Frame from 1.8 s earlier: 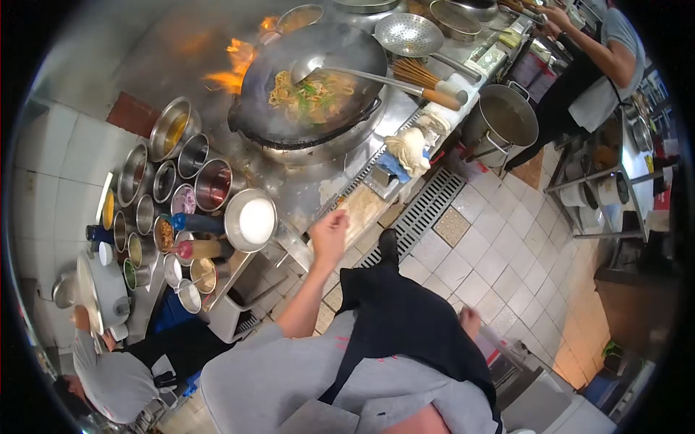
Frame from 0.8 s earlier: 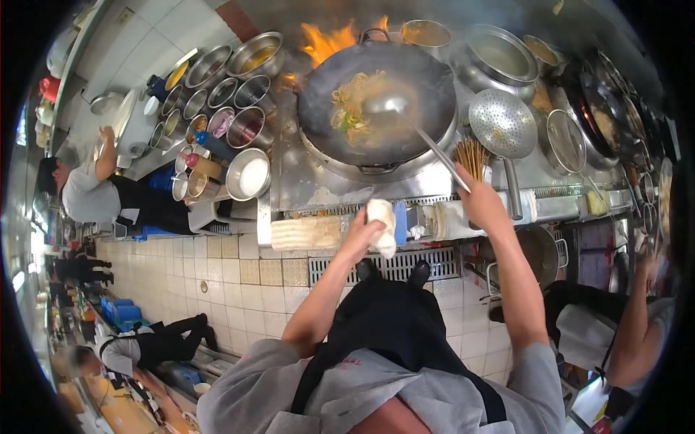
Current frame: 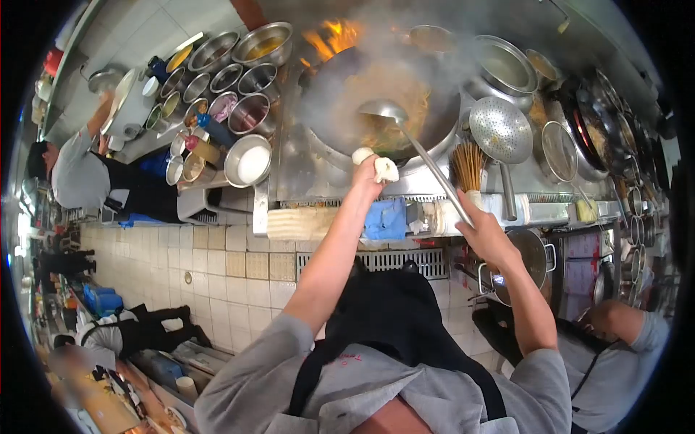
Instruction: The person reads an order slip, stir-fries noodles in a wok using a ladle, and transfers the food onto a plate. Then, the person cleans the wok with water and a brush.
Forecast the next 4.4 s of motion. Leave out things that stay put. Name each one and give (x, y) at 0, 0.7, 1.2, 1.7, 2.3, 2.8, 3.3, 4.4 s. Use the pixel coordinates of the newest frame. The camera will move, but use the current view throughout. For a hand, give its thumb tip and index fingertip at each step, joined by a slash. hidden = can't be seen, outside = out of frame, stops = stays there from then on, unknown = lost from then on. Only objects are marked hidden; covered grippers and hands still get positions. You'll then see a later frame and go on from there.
black wok: (382, 104) (387, 110) (387, 119) (384, 114) (380, 104) stops
long metal ladle with wooden handle: (430, 165) (445, 167) (446, 192) (437, 166) (440, 165) (401, 110) (440, 160) (458, 168)
bunched white cloth: (377, 165) (382, 178) (376, 190) (374, 178) (367, 163) (330, 238) (352, 258) (436, 253)
stir-fried noodles: (389, 109) (383, 122) (380, 131) (362, 116) (377, 100) (379, 104) (399, 121) (378, 101)
left hand: (374, 157)/(380, 159) (381, 178)/(383, 177) (373, 171)/(378, 172) (371, 170)/(375, 171) (369, 154)/(370, 155) (332, 224)/(335, 222) (359, 260)/(359, 249) (432, 260)/(434, 243)
right hand: (461, 228)/(461, 198) (462, 204)/(461, 175) (482, 243)/(475, 210) (458, 203)/(456, 179) (473, 218)/(470, 190) (408, 142)/(407, 131) (494, 212)/(483, 183) (501, 219)/(497, 186)

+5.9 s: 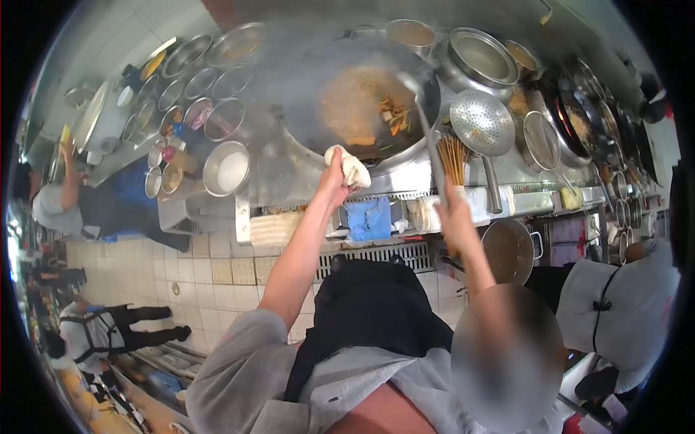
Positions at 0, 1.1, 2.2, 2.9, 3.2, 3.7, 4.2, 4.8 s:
black wok: (361, 102) (383, 128) (369, 111) (360, 99) stops
long metal ladle with wooden handle: (430, 146) (452, 173) (465, 169) (453, 189) (438, 204) (442, 214) (442, 212) (454, 195)
bunched white cloth: (350, 167) (365, 206) (374, 208) (297, 295) (268, 364) (280, 394) (287, 346) (356, 172)
left hand: (341, 150)/(352, 157) (364, 188)/(370, 190) (370, 191)/(377, 192) (290, 284)/(296, 277) (256, 362)/(259, 354) (266, 395)/(269, 385) (274, 344)/(280, 331) (340, 154)/(358, 161)
right hand: (439, 210)/(448, 183) (450, 251)/(453, 244) (465, 244)/(468, 237) (469, 242)/(471, 215) (451, 250)/(454, 224) (452, 254)/(455, 233) (457, 262)/(461, 241) (468, 260)/(467, 235)

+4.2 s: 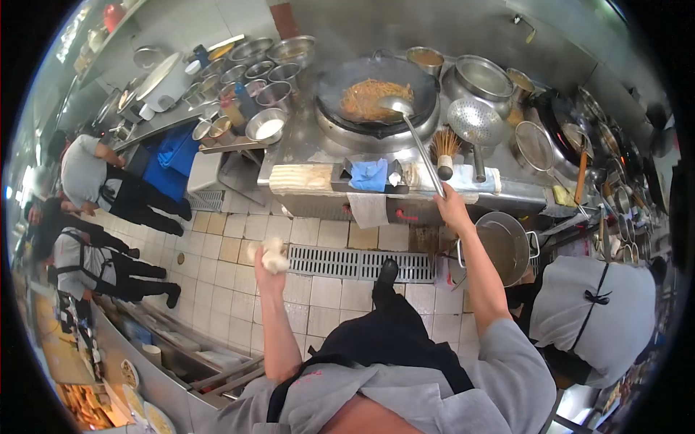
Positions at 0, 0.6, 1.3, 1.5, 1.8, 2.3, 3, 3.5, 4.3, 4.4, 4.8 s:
black wok: (376, 93) (378, 94) (370, 110) (375, 104) (377, 99) (377, 102) (378, 101) (379, 101) (376, 110) (373, 115) (363, 110)
long metal ladle with wooden handle: (421, 150) (429, 133) (401, 124) (403, 111) (411, 110) (419, 112) (428, 115) (428, 114) (407, 120) (407, 126) (393, 147)
bunched white cloth: (270, 255) (362, 128) (353, 143) (357, 140) (359, 132) (364, 136) (365, 131) (364, 130) (336, 139) (329, 145) (319, 145)
stir-fried noodles: (375, 100) (375, 100) (369, 106) (371, 96) (374, 101) (379, 98) (379, 101) (381, 97) (389, 88) (382, 98) (384, 99)
left hand: (260, 247)/(269, 240) (352, 113)/(365, 122) (353, 125)/(358, 126) (357, 135)/(360, 135) (356, 125)/(362, 127) (363, 129)/(368, 131) (363, 119)/(369, 123) (363, 124)/(367, 126) (341, 137)/(343, 135) (333, 141)/(335, 141) (329, 133)/(335, 137)
right hand: (437, 196)/(441, 182) (441, 180)/(442, 167) (408, 184)/(414, 174) (408, 170)/(414, 163) (410, 164)/(416, 155) (417, 166)/(422, 154) (428, 168)/(435, 155) (426, 164)/(433, 153) (414, 135)/(411, 135) (418, 143)/(412, 142) (393, 163)/(392, 164)

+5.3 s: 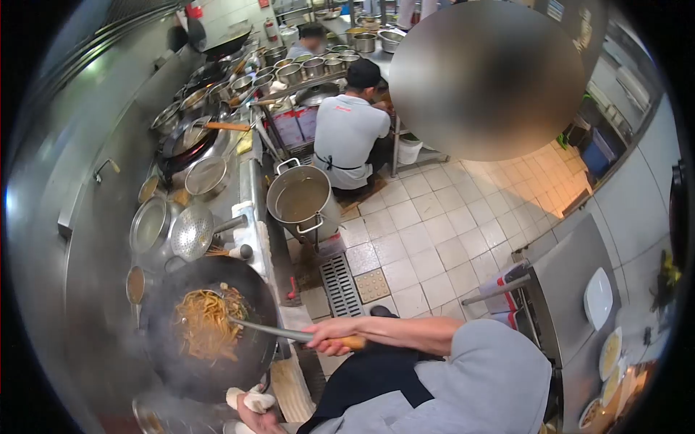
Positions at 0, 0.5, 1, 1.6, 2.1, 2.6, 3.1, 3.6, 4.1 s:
black wok: (211, 328) (392, 273) (579, 263) (618, 236) (624, 241) (627, 247) (627, 245) (630, 250) (630, 250)
long metal ladle with wooden handle: (277, 331) (456, 329) (581, 337) (607, 343) (614, 320) (596, 317) (612, 329) (601, 316) (607, 301)
bunched white cloth: (251, 399) (357, 362) (538, 308) (585, 272) (595, 263) (599, 260) (601, 257) (606, 258) (603, 262)
stir-fried noodles: (210, 323) (386, 261) (569, 252) (606, 268) (603, 270) (601, 295) (597, 303) stops
left hand: (243, 391)/(249, 387) (363, 357)/(361, 350) (542, 305)/(541, 302) (589, 272)/(588, 258) (599, 263)/(600, 253) (602, 260)/(604, 254) (605, 257)/(606, 250) (609, 259)/(610, 252) (607, 263)/(608, 255)
right hand: (311, 346)/(295, 338) (475, 364)/(460, 342) (570, 376)/(570, 357) (591, 370)/(595, 359) (595, 363)/(609, 345) (578, 360)/(592, 345) (594, 373)/(607, 357) (583, 357)/(596, 341) (588, 341)/(601, 329)

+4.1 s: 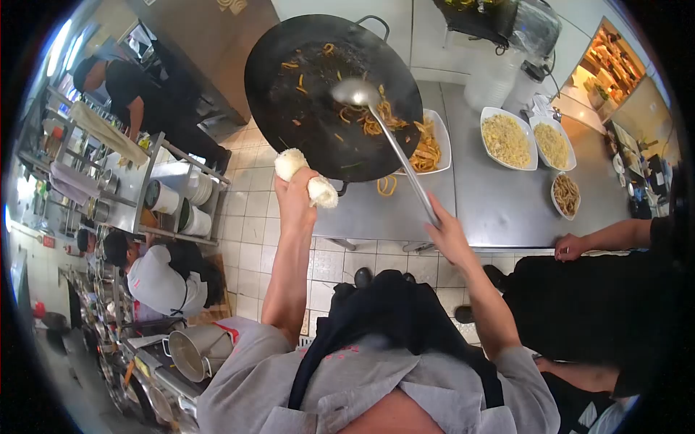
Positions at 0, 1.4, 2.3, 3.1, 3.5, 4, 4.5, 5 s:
black wok: (333, 98) (333, 94) (312, 98) (237, 358) outside outside stops
long metal ladle with wooden handle: (402, 157) (449, 181) (465, 180) (289, 309) (247, 369) outside outside outside
bunched white cloth: (306, 179) (317, 171) (294, 182) outside outside outside outside (307, 411)
left hand: (313, 171)/(302, 163) (323, 165)/(308, 155) (298, 174)/(282, 165) outside outside outside outside (308, 422)/(316, 418)
right hand: (432, 222)/(434, 190) (479, 244)/(476, 216) (501, 236)/(495, 211) (355, 332)/(371, 333) (298, 365)/(312, 363) outside outside outside

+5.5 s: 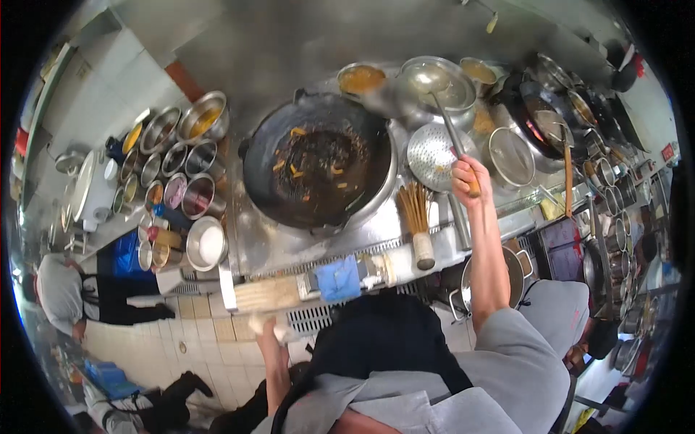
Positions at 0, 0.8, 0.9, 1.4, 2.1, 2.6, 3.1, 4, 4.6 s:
long metal ladle with wooden handle: (450, 128) (451, 118) (449, 109) (437, 132) (446, 200) (428, 235) stops
bunched white cloth: (271, 328) (272, 329) (271, 339) (273, 334) (275, 317) (277, 316) (261, 351) (250, 358) (249, 355)
bamboo wok brush: (418, 224) (418, 224) (418, 224) (418, 224) (418, 224) (414, 220) (353, 190) (330, 177) (346, 123)
left hand: (273, 320)/(269, 313) (270, 318)/(265, 312) (268, 330)/(263, 324) (273, 328)/(270, 321) (277, 307)/(271, 295) (276, 304)/(269, 294) (257, 343)/(256, 339) (244, 351)/(244, 346) (247, 348)/(245, 343)
right hand: (466, 157)/(470, 167) (464, 159)/(461, 151) (455, 142)/(454, 142) (473, 168)/(475, 175) (458, 266)/(462, 240) (410, 259)/(428, 236) (364, 208)/(366, 190) (333, 187)/(335, 176) (342, 126)/(348, 126)

